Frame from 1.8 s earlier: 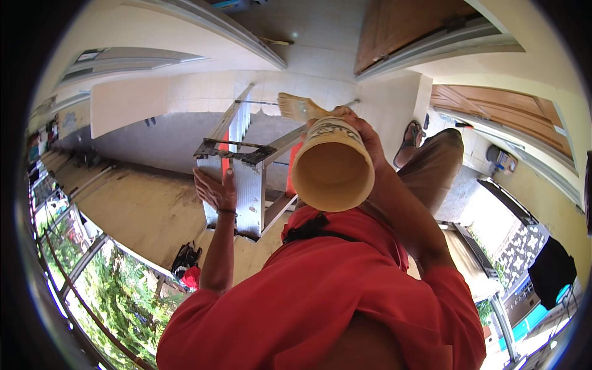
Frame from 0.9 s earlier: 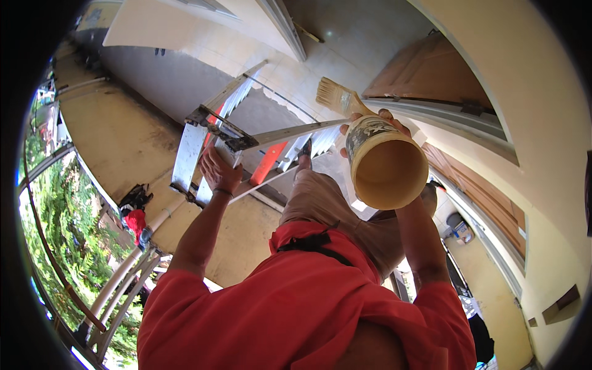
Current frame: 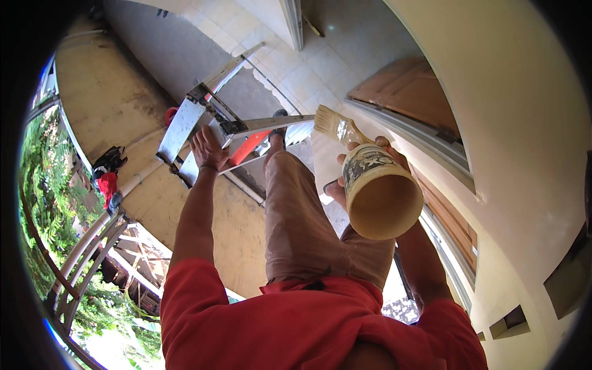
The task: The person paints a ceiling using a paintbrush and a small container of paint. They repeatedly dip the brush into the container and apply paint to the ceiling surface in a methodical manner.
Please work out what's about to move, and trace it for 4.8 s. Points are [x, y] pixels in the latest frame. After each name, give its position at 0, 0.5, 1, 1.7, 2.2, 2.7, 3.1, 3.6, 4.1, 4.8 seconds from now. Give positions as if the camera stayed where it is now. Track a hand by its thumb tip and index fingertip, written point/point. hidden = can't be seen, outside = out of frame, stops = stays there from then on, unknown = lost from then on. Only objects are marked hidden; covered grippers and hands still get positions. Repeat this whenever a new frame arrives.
small plastic paint container: [381, 192] [378, 192] [363, 230] [334, 199] [359, 199] [419, 242] [438, 255] [450, 202] [489, 237] [493, 286]
paintbrush with red-tipped wooden handle: [347, 131] [341, 122] [335, 148] [372, 162] [411, 170] [435, 173] [474, 224] [493, 296] hidden outside
left hand: [223, 145]/[206, 126] [225, 142]/[207, 124] [237, 146]/[211, 121] [318, 127]/[366, 161] [377, 227]/[395, 187] [439, 253]/[447, 224] [448, 275]/[460, 237] [456, 159]/[476, 193] [500, 189]/[513, 218] [525, 238]/[529, 249]
right hand: [395, 150]/[380, 142] [394, 145]/[381, 141] [392, 186]/[380, 173] [404, 188]/[388, 186] [422, 191]/[412, 172] [430, 179]/[426, 165] [468, 230]/[478, 207] [497, 314]/[498, 301] unknown

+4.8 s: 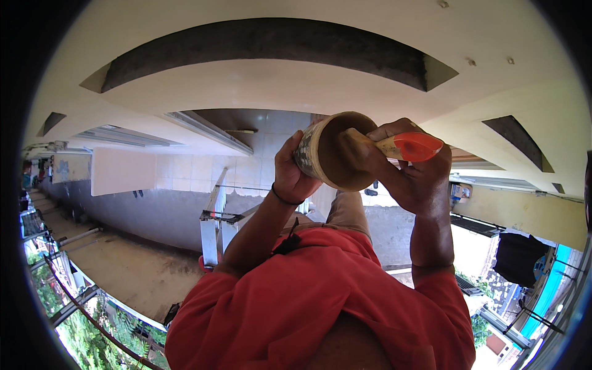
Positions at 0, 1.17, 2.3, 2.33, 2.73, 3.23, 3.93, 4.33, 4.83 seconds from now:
small plastic paint container: [335, 151] [329, 149] [311, 151] [310, 152] [290, 146] [274, 155] [274, 154] [275, 153] [282, 155]
paintbrush with red-tipped wooden handle: [384, 148] [396, 154] hidden hidden hidden hidden hidden hidden hidden
left hand: [292, 131]/[326, 120] [286, 130]/[325, 122] [287, 137]/[328, 139] [285, 137]/[326, 138] [268, 136]/[310, 134] [251, 145]/[292, 139] [252, 145]/[292, 138] [252, 143]/[293, 137] [258, 143]/[299, 138]
right hand: [364, 148]/[375, 135] [415, 147]/[420, 139] unknown

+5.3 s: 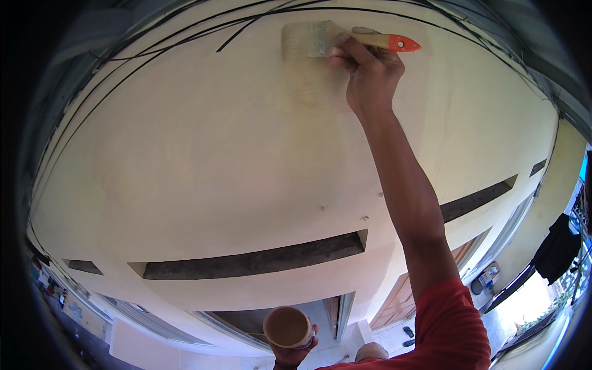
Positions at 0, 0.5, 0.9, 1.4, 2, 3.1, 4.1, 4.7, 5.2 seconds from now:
small plastic paint container: [288, 328] [283, 328] [285, 328] [286, 328] [285, 328] [290, 327] [295, 331] [296, 335] [297, 338]
paintbrush with red-tipped wooden handle: [342, 40] [399, 28] [442, 44] [384, 52] [429, 56] [422, 123] hidden [400, 217] [432, 148]
left hand: [270, 325]/[296, 316] [268, 325]/[292, 317] [270, 324]/[295, 316] [272, 325]/[297, 317] [270, 324]/[294, 316] [276, 322]/[300, 314] [285, 324]/[305, 314] stops
right hand: [346, 37]/[348, 33] [405, 28]/[409, 28] [447, 44]/[447, 45] [397, 51]/[399, 46] [424, 55]/[422, 48] [419, 139]/[423, 137] [441, 74]/[444, 65] [402, 231]/[403, 229] [426, 157]/[427, 152]

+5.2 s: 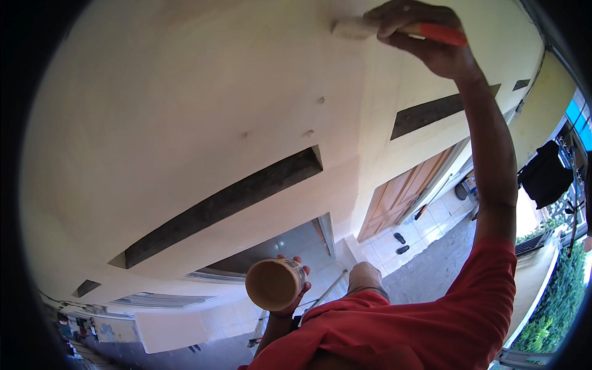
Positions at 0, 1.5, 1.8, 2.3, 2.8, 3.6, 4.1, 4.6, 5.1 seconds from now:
paintbrush with red-tipped wooden handle: [393, 30] [364, 135] [392, 76] [378, 230] [383, 174] [355, 170] [357, 220] [357, 141] [369, 150]
right hand: [386, 42]/[385, 34] [364, 141]/[363, 134] [400, 80]/[397, 76] [401, 230]/[396, 230] [382, 192]/[376, 189] [354, 181]/[357, 189] [362, 222]/[358, 231] [369, 133]/[358, 147] [367, 167]/[366, 159]

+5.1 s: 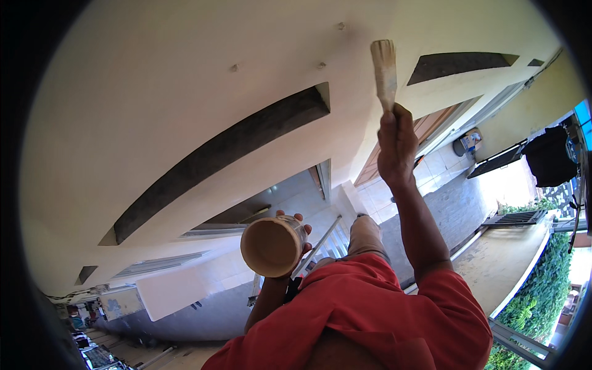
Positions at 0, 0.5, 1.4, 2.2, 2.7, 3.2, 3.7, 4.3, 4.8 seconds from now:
paintbrush with red-tipped wooden handle: [387, 92] [352, 129] [350, 157] [365, 153] outside [373, 79] hidden hidden hidden
left hand: [256, 233]/[280, 211] [258, 233]/[284, 211] [259, 234]/[285, 211] [257, 235]/[282, 212] [259, 231]/[283, 211] [256, 230]/[279, 211] [263, 223]/[281, 207] stops
right hand: [384, 112]/[381, 103] [352, 145]/[356, 141] [353, 162]/[357, 174] [366, 159]/[369, 166] outside/[398, 6] [377, 102]/[384, 109] outside unknown

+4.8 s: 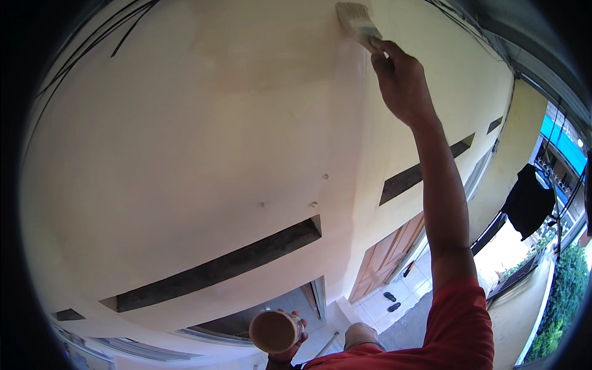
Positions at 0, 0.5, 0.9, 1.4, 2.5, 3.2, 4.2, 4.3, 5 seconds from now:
small plastic paint container: [276, 332] [279, 329] [275, 331] [271, 334] [269, 338] [269, 344] [264, 352] stops
paintbrush with red-tipped wooden handle: [367, 36] [357, 171] [368, 73] [331, 143] [330, 157] [346, 120] [366, 167] [368, 164] [303, 225]
left hand: [265, 323]/[280, 311] [269, 320]/[285, 308] [265, 323]/[280, 309] [261, 326]/[275, 312] [256, 331]/[274, 317] [257, 335]/[273, 319] [250, 344]/[268, 327] [250, 344]/[268, 328] [248, 340]/[266, 322]
right hand: [378, 57]/[374, 45] [367, 198]/[364, 180] [383, 110]/[379, 89] [341, 173]/[339, 149] [329, 190]/[339, 158] [347, 153]/[351, 125] [386, 170]/[375, 172] [388, 171]/[378, 174] [302, 240]/[303, 247]

